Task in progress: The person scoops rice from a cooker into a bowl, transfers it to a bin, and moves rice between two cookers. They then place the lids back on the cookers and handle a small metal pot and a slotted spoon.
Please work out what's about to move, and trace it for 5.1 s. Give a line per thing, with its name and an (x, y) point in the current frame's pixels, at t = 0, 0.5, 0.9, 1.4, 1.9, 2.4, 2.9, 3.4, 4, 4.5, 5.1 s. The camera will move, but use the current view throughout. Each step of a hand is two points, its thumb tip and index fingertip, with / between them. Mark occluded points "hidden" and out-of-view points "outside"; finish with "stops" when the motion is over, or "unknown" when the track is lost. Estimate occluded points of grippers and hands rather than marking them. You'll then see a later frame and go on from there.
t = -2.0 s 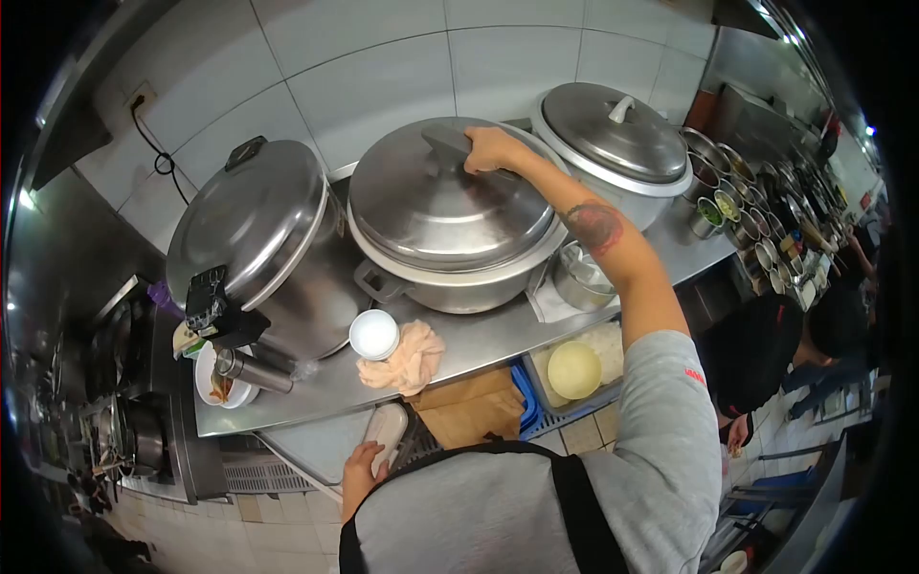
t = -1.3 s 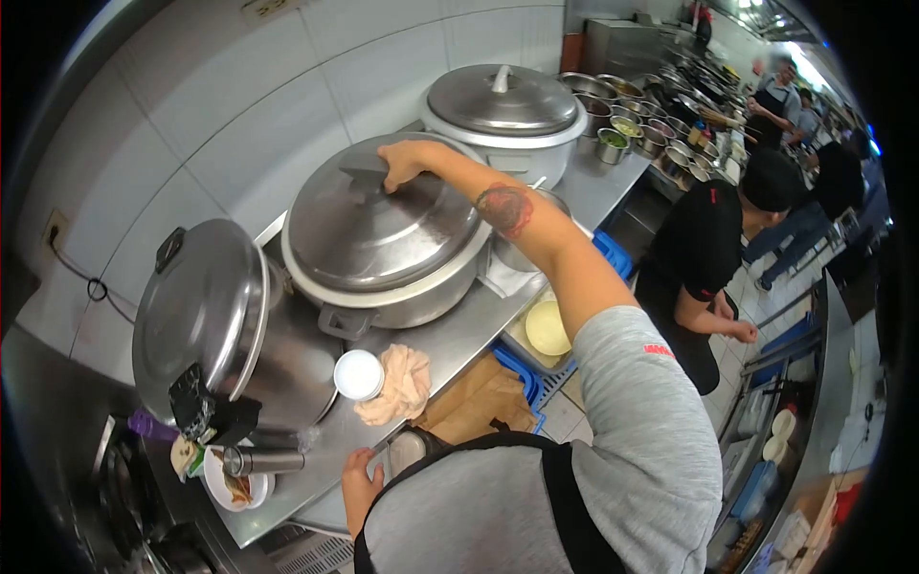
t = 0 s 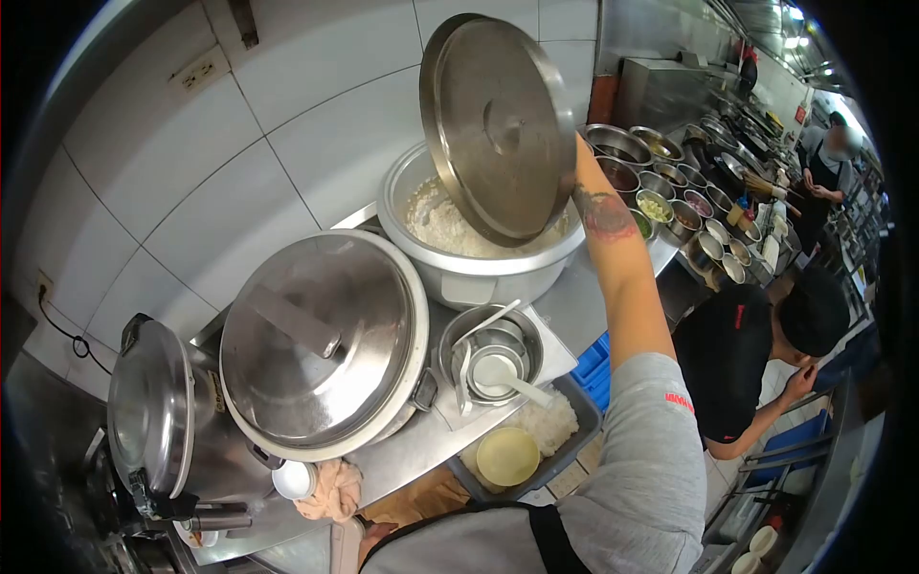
large steel lid with dark handle: (316, 339) (316, 339) (316, 339) (316, 339) (316, 339) (316, 339) (316, 339) (316, 339) (316, 339) (317, 343) (200, 382)
steel lid with white handle: (497, 129) (502, 112) (500, 115) (431, 111) (268, 157) (270, 157) (294, 165) (294, 179) (314, 198) stops
left hand: (397, 533)/(393, 521) (403, 532)/(398, 519) (405, 536)/(399, 525) (366, 521)/(359, 505) (390, 550)/(386, 538) (405, 556)/(397, 545) (407, 552)/(400, 542) (407, 556)/(400, 547) (405, 555)/(396, 545) (406, 546)/(396, 535) (248, 556)/(217, 520)
right hand: (514, 104)/(513, 118) (523, 88)/(517, 102) (523, 84)/(518, 96) (479, 49)/(474, 57) (321, 118)/(320, 122) (297, 158)/(303, 159) (302, 178)/(311, 179) (298, 185)/(298, 189) (310, 189)/(317, 197) (274, 337)/(290, 310) (196, 372)/(202, 288)

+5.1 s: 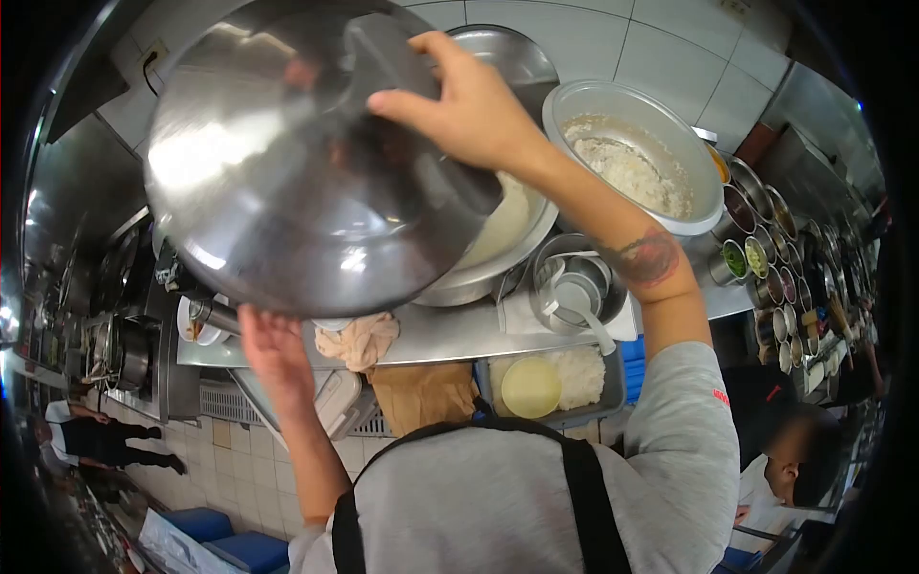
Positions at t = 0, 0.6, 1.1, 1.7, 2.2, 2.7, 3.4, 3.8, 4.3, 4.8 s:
large steel lid with dark handle: (319, 158) (265, 234) (466, 203) (662, 368) (566, 370) (306, 372) (188, 164) (327, 7) (323, 42) (326, 61)
left hand: (270, 346)/(254, 297) (189, 371)/(173, 325) (347, 341)/(340, 294) (414, 432)/(417, 409) (402, 438)/(401, 399) (291, 468)/(288, 464) (169, 412)/(139, 364) (297, 419)/(283, 400) (324, 432)/(310, 420) (331, 434)/(321, 422)
right hand: (379, 109)/(416, 56) (310, 217)/(330, 158) (564, 199)/(586, 134) (689, 434)/(725, 412) (573, 451)/(614, 435) (356, 446)/(320, 439) (282, 203)/(258, 150) (324, 49)/(355, 32) (312, 75)/(342, 69) (310, 103)/(341, 91)

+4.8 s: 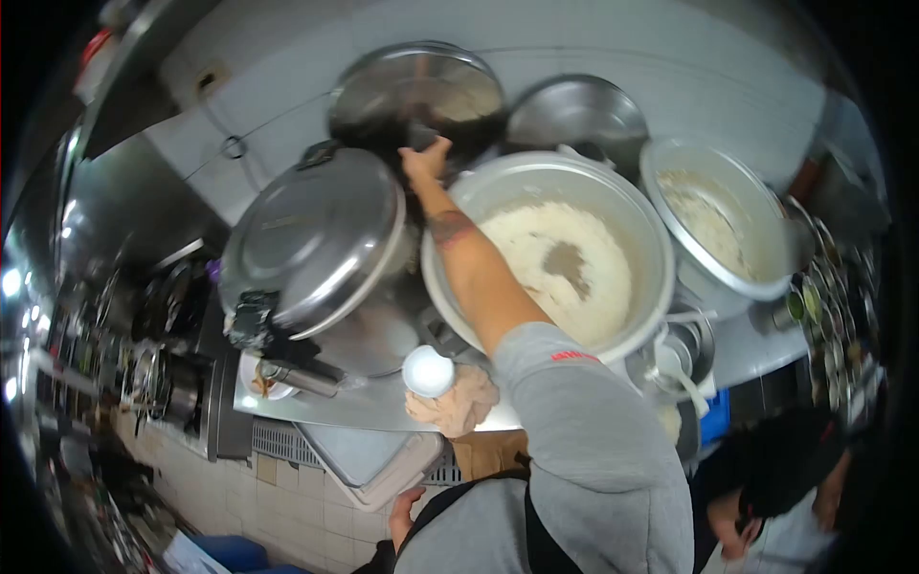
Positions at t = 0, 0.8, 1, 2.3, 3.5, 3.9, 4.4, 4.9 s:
large steel lid with dark handle: (418, 103) (418, 130) stops
yellow plastic bowl: (616, 445) (616, 445) (616, 445) (801, 238) (735, 249) (718, 262) (723, 231) (598, 173)
right hand: (402, 150)/(435, 139) (466, 128)/(472, 122) unknown

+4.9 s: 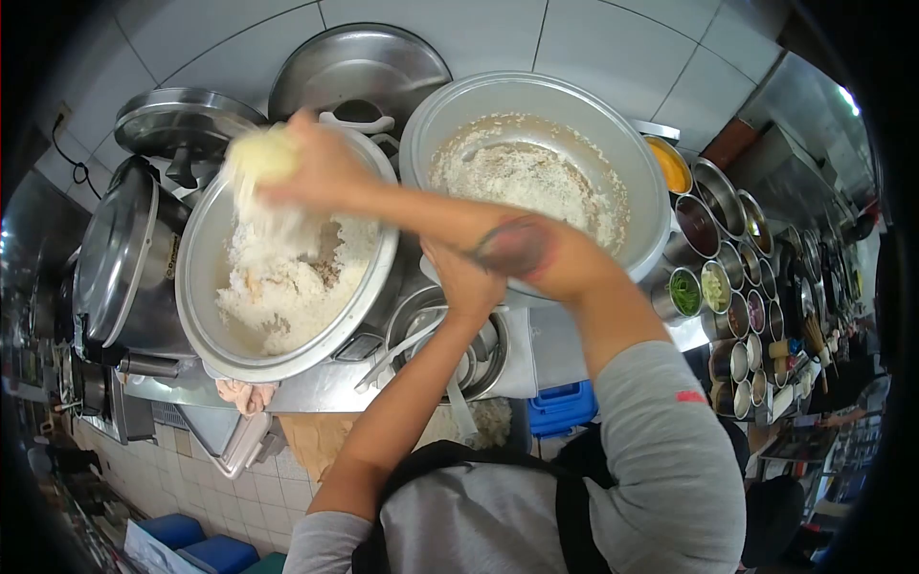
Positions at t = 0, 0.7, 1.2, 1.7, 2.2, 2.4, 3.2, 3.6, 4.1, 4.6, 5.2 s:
yellow plastic bowl: (264, 161) (532, 199) (529, 171) (509, 219) (559, 176) (582, 210) (503, 225) (483, 213) (339, 107) (391, 121) (555, 122)
left hand: (488, 246)/(463, 217) (479, 242)/(466, 221) (477, 243)/(466, 219) (478, 243)/(464, 214) (479, 242)/(468, 214) (479, 242)/(470, 214) (473, 241)/(465, 211) (472, 240)/(455, 202) (471, 241)/(444, 212) (530, 281)/(528, 259) (457, 194)/(450, 203)
right hand: (272, 175)/(295, 127) (529, 201)/(537, 177) (550, 197)/(537, 162) (537, 240)/(506, 196) (582, 196)/(565, 160) (601, 233)/(582, 194) (499, 210)/(494, 222) (494, 186)/(476, 193) (368, 84)/(372, 70) (400, 125)/(464, 90) (555, 128)/(577, 105)

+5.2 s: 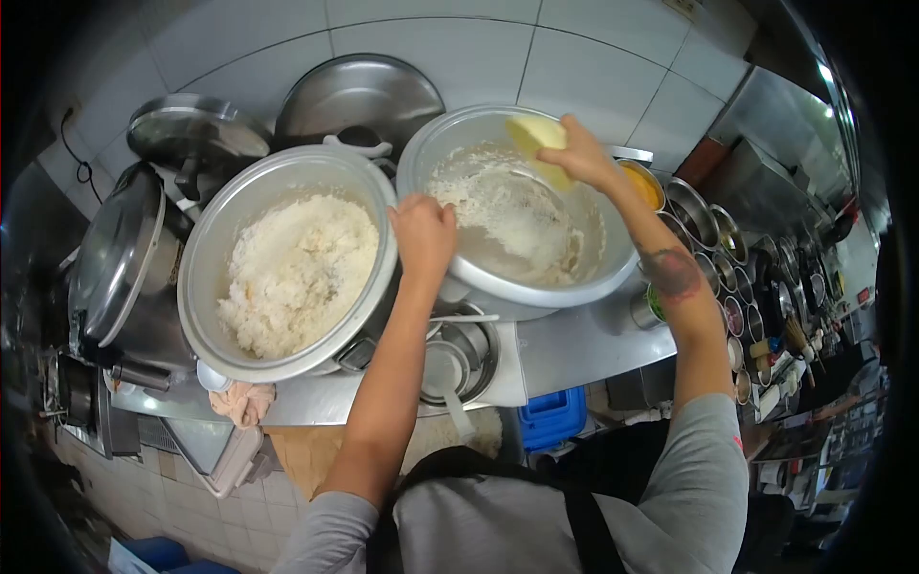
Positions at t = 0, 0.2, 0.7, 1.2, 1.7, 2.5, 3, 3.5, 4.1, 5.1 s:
yellow plastic bowl: (538, 146) (503, 154) (477, 202) (459, 170) (473, 235) (523, 264) (515, 232) (491, 198) (537, 267) (536, 249)
left hand: (454, 211)/(446, 220) (506, 252)/(496, 253) (476, 256)/(469, 263) (444, 237)/(458, 191) (434, 229)/(455, 185) (438, 235)/(436, 188) (439, 236)/(436, 197) stops
right hand: (538, 153)/(557, 132) (513, 172)/(513, 143) (494, 225)/(477, 195) (469, 188)/(472, 156) (494, 244)/(472, 212) (548, 277)/(505, 255) (535, 251)/(509, 208) (510, 226)/(496, 196) (557, 276)/(535, 247) (555, 263)/(520, 228)

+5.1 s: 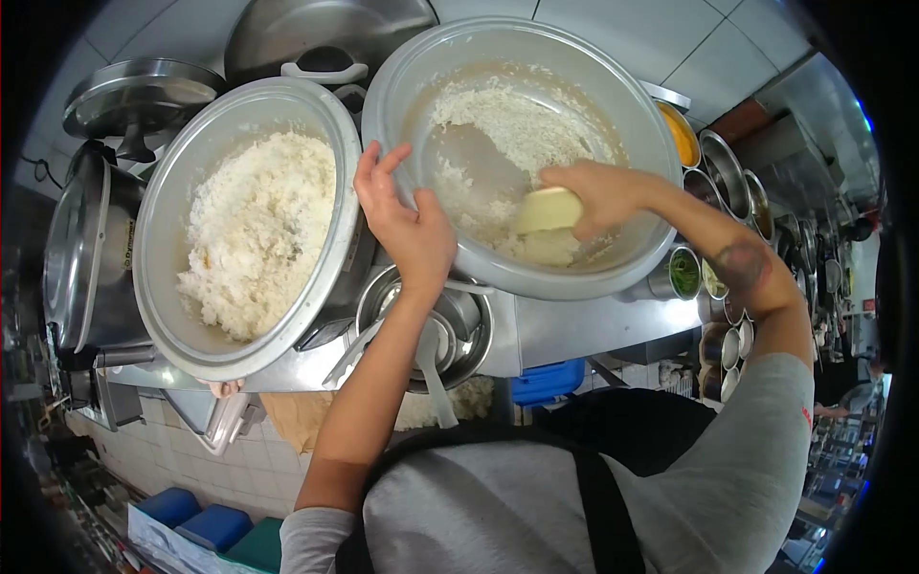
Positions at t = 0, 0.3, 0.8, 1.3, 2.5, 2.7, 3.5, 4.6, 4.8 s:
yellow plastic bowl: (549, 211) (448, 173) (563, 196) (552, 200) (446, 189) (449, 147) (237, 52) (472, 145) (485, 213)
left hand: (417, 196)/(408, 149) (415, 197)/(409, 154) (415, 195)/(404, 158) (416, 196)/(406, 160) (418, 198)/(411, 161) (413, 199)/(392, 162) (367, 417)/(367, 413) (521, 296)/(508, 253) (513, 296)/(512, 254)
right hand: (573, 234)/(530, 181) (487, 193)/(438, 154) (586, 229)/(560, 182) (572, 225)/(573, 201) (435, 175)/(439, 177) (448, 124)/(427, 140) (232, 107)/(286, 37) (498, 186)/(479, 144) (501, 238)/(490, 195)

